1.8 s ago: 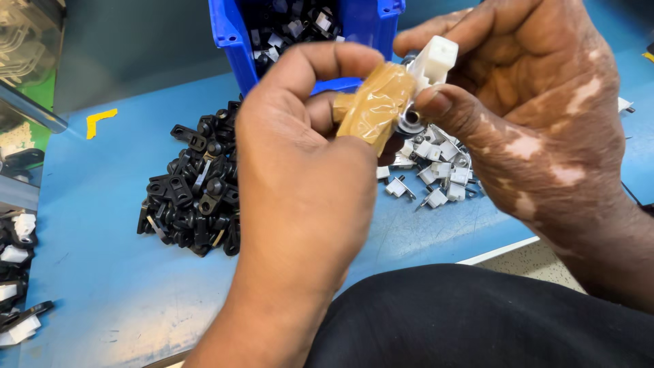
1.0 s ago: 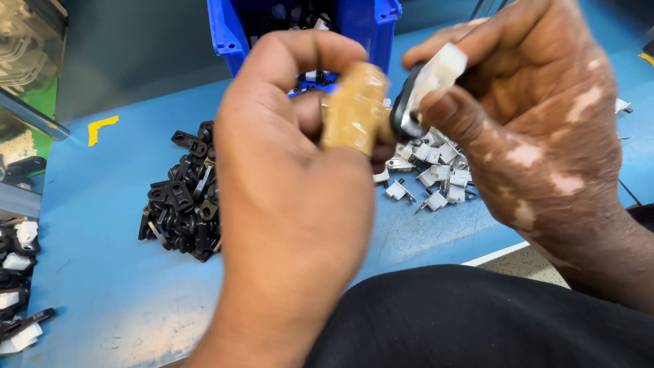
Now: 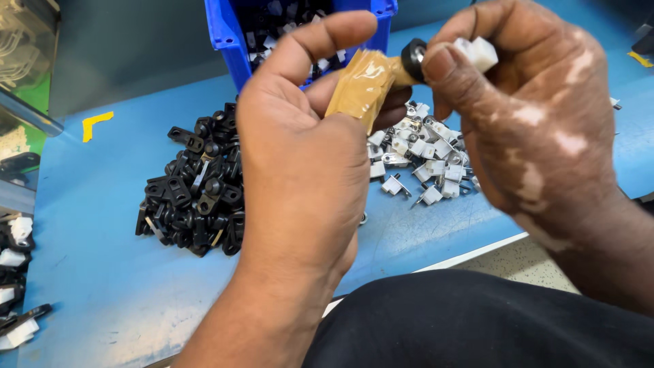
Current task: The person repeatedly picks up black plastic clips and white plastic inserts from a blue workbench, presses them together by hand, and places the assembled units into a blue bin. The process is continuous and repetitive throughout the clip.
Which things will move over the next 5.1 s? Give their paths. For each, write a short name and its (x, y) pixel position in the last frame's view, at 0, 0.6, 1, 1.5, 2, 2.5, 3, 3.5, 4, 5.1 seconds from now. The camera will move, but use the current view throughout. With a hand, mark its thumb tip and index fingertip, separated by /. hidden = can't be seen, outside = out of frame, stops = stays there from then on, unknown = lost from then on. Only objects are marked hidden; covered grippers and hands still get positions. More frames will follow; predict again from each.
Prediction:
white plastic insert with metal tab: (476, 54) (414, 82) (408, 93) hidden hidden hidden hidden hidden hidden hidden
black plastic clip: (413, 59) (400, 67) (390, 84) hidden hidden hidden hidden hidden hidden hidden
white plastic insert with metal tab: (392, 185) (392, 185) (392, 185) (392, 185) (406, 136) hidden hidden hidden hidden hidden
black plastic clip: (357, 215) (357, 215) (357, 215) (352, 180) (348, 159) (383, 143) (360, 118) (370, 84) (384, 116) hidden
left hand: (384, 83)/(369, 35) (373, 70)/(380, 4) (361, 87)/(373, 81) (361, 210)/(355, 190) (349, 188)/(351, 143) (360, 113)/(360, 99) (346, 119)/(376, 128) (396, 102)/(375, 33) (365, 103)/(365, 81) (384, 56)/(362, 4)
right hand: (426, 58)/(429, 38) (401, 119)/(440, 46) (397, 133)/(425, 82) (421, 87)/(419, 55) (409, 153)/(401, 138) (405, 125)/(402, 96) (389, 131)/(387, 95) (399, 71)/(390, 54) (432, 112)/(454, 51) (427, 53)/(442, 38)

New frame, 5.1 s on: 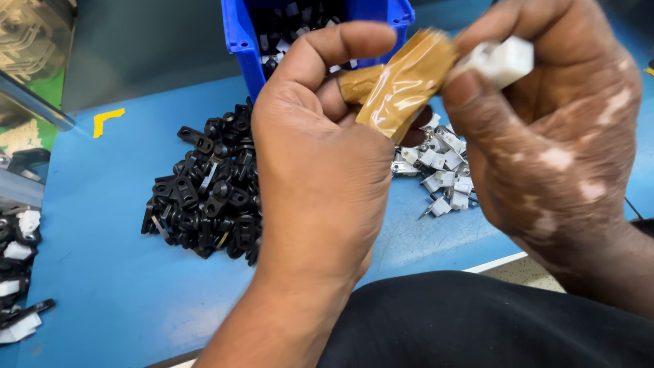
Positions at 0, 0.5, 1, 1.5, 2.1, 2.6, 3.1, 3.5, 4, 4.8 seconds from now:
white plastic insert with metal tab: (501, 61) (447, 96) (467, 108) hidden hidden hidden hidden hidden hidden hidden
black plastic clip: hidden (413, 88) (462, 71) hidden hidden hidden hidden hidden hidden hidden
white plastic insert with metal tab: hidden hidden hidden hidden (419, 160) (420, 130) (433, 99) (451, 105) (465, 76) (504, 61)
black plastic clip: hidden hidden hidden hidden (361, 170) (386, 147) (415, 115) (421, 153) (432, 108) (452, 72)
left hand: (410, 71)/(391, 20) (390, 57)/(399, 17) (406, 115)/(411, 70) (346, 177)/(351, 154) (349, 169)/(348, 147) (365, 144)/(391, 143) (408, 139)/(425, 69) (401, 130)/(404, 93) (410, 109)/(403, 69) (414, 89)/(399, 53)
right hand: (455, 71)/(468, 56) (434, 134)/(478, 73) (432, 158)/(493, 78) (441, 36)/outside (416, 178)/(414, 155) (430, 146)/(429, 112) (434, 117)/(433, 100) (444, 140)/(471, 73) (458, 108)/(485, 62) (473, 72)/(472, 57)

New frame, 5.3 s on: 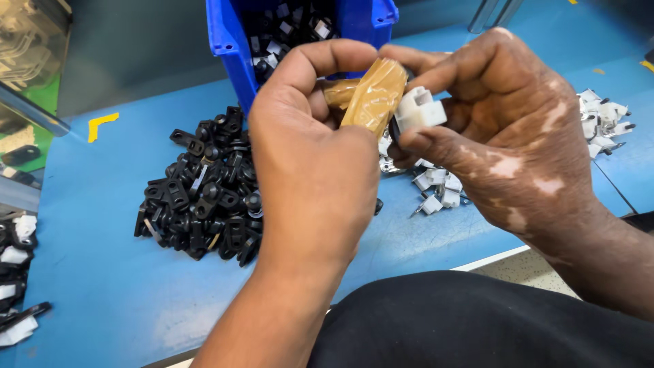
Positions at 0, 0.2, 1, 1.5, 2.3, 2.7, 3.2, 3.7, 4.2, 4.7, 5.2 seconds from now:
white plastic insert with metal tab: (419, 110) (431, 115) (371, 13) hidden hidden hidden hidden hidden hidden hidden hidden
black plastic clip: (394, 127) (408, 95) (351, 26) hidden hidden hidden hidden hidden hidden hidden hidden
white plastic insert with metal tab: (430, 204) (430, 204) (430, 204) (412, 211) (423, 123) (429, 119) (427, 105) (425, 93) (453, 74) (490, 69) (432, 88)
black plastic clip: (377, 205) (377, 205) (370, 196) (368, 193) (386, 132) (404, 134) (418, 138) (404, 109) (422, 129) (419, 83) (419, 71)
left hand: (384, 82)/(380, 18) (391, 96)/(389, 37) (373, 202)/(377, 185) (351, 192)/(364, 168) (369, 152)/(398, 145) (373, 130)/(396, 137) (392, 134)/(401, 113) (379, 142)/(376, 77) (392, 118)/(400, 61) (388, 97)/(381, 72) (377, 75)/(357, 19)
right hand: (412, 141)/(430, 88) (422, 152)/(453, 86) (421, 109)/(416, 75) (422, 222)/(414, 204) (426, 135)/(430, 101) (448, 132)/(444, 93) (447, 119)/(437, 86) (426, 113)/(446, 60) (432, 99)/(464, 71) (450, 79)/(458, 72) (401, 90)/(407, 50)

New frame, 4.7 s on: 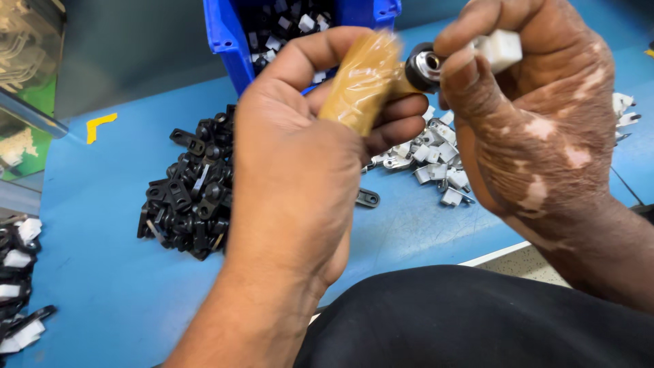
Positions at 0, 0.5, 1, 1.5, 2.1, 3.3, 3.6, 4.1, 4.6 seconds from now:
white plastic insert with metal tab: (497, 51) (435, 72) (422, 89) (406, 173) hidden hidden hidden hidden hidden
black plastic clip: (421, 67) (421, 56) (421, 43) (391, 178) hidden hidden hidden hidden hidden
white plastic insert with metal tab: hidden hidden hidden hidden (457, 184) (392, 125) (389, 117) (399, 111) (388, 66)
black plastic clip: (367, 198) (367, 198) (367, 198) (367, 198) (377, 177) (383, 151) (381, 145) (365, 119) (347, 92)
left hand: (388, 86)/(382, 61) (377, 62)/(357, 4) (389, 81)/(376, 38) (356, 167)/(354, 140) (378, 193)/(371, 173) (348, 139)/(355, 136) (353, 136)/(367, 132) (345, 136)/(367, 131) (359, 116)/(350, 36)
right hand: (453, 66)/(461, 60) (402, 78)/(409, 37) (399, 131)/(432, 54) (384, 211)/(383, 178) (454, 206)/(455, 181) (402, 140)/(394, 110) (395, 132)/(387, 103) (409, 127)/(394, 93) (391, 102)/(392, 58)

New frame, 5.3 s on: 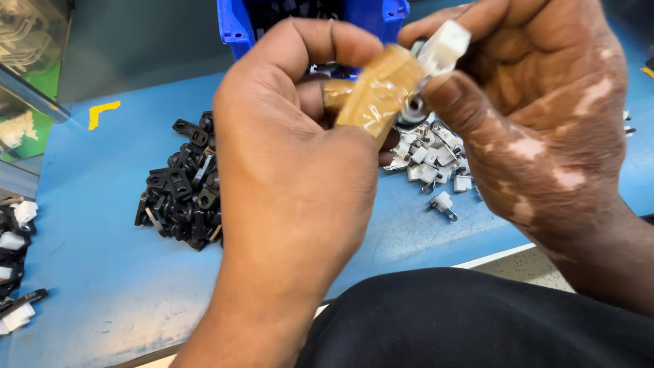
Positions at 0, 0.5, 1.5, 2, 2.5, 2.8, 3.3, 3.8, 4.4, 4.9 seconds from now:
white plastic insert with metal tab: (442, 49) (486, 47) (402, 123) (390, 195) hidden hidden hidden hidden hidden hidden
black plastic clip: (411, 112) (427, 83) (402, 83) (379, 199) hidden hidden hidden hidden hidden hidden
white plastic insert with metal tab: (442, 202) (442, 202) (442, 202) (442, 202) (442, 202) (430, 193) hidden (405, 109) (423, 97) (415, 100)
black plastic clip: hidden hidden hidden hidden hidden hidden (355, 159) (390, 142) (396, 141) (401, 130)
left hand: (375, 108)/(367, 71) (409, 73)/(392, 31) (377, 117)/(375, 52) (350, 184)/(347, 157) (320, 143)/(324, 136) (331, 157)/(341, 140) (371, 168)/(356, 139) (367, 135)/(383, 124) (359, 129)/(386, 116) (363, 122)/(383, 121)
right hand: (436, 79)/(462, 37) (441, 67)/(451, 50) (384, 153)/(409, 83) (384, 216)/(380, 188) (437, 211)/(447, 187) (418, 224)/(416, 209) (431, 177)/(426, 156) (418, 146)/(419, 112) (433, 127)/(431, 79) (427, 114)/(421, 87)

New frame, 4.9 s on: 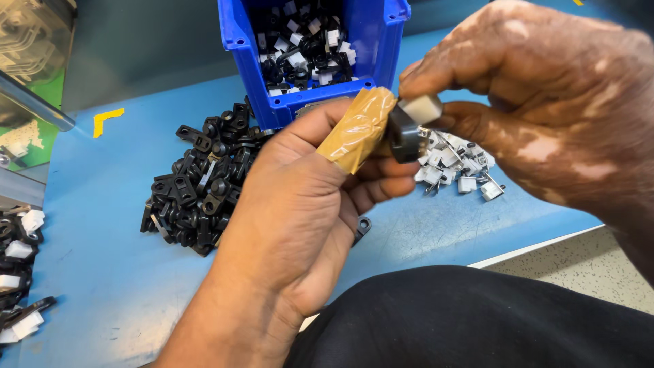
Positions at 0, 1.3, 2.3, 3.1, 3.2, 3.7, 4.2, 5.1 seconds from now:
black plastic clip: (404, 135) (417, 97) (434, 62) (378, 39) hidden hidden hidden hidden
black plastic clip: (361, 229) (361, 229) (361, 229) (361, 217) (361, 216) (332, 207) (332, 183) (368, 140)
white plastic insert with metal tab: (361, 160) (361, 160) (361, 160) (361, 160) (361, 160) (361, 160) (367, 188) (402, 137)
left hand: (365, 127)/(385, 125) (397, 79)/(392, 57) (421, 62)/(402, 5) (354, 237)/(366, 220) (357, 235)/(370, 225) (323, 195)/(328, 164) (316, 196)/(326, 160) (348, 161)/(379, 154)
right hand: (431, 119)/(425, 91) (448, 82)/(478, 39) (424, 142)/(473, 56) (437, 101)/(437, 45) (426, 94)/(428, 52) (378, 180)/(381, 177) (356, 202)/(365, 180) (417, 154)/(409, 123)

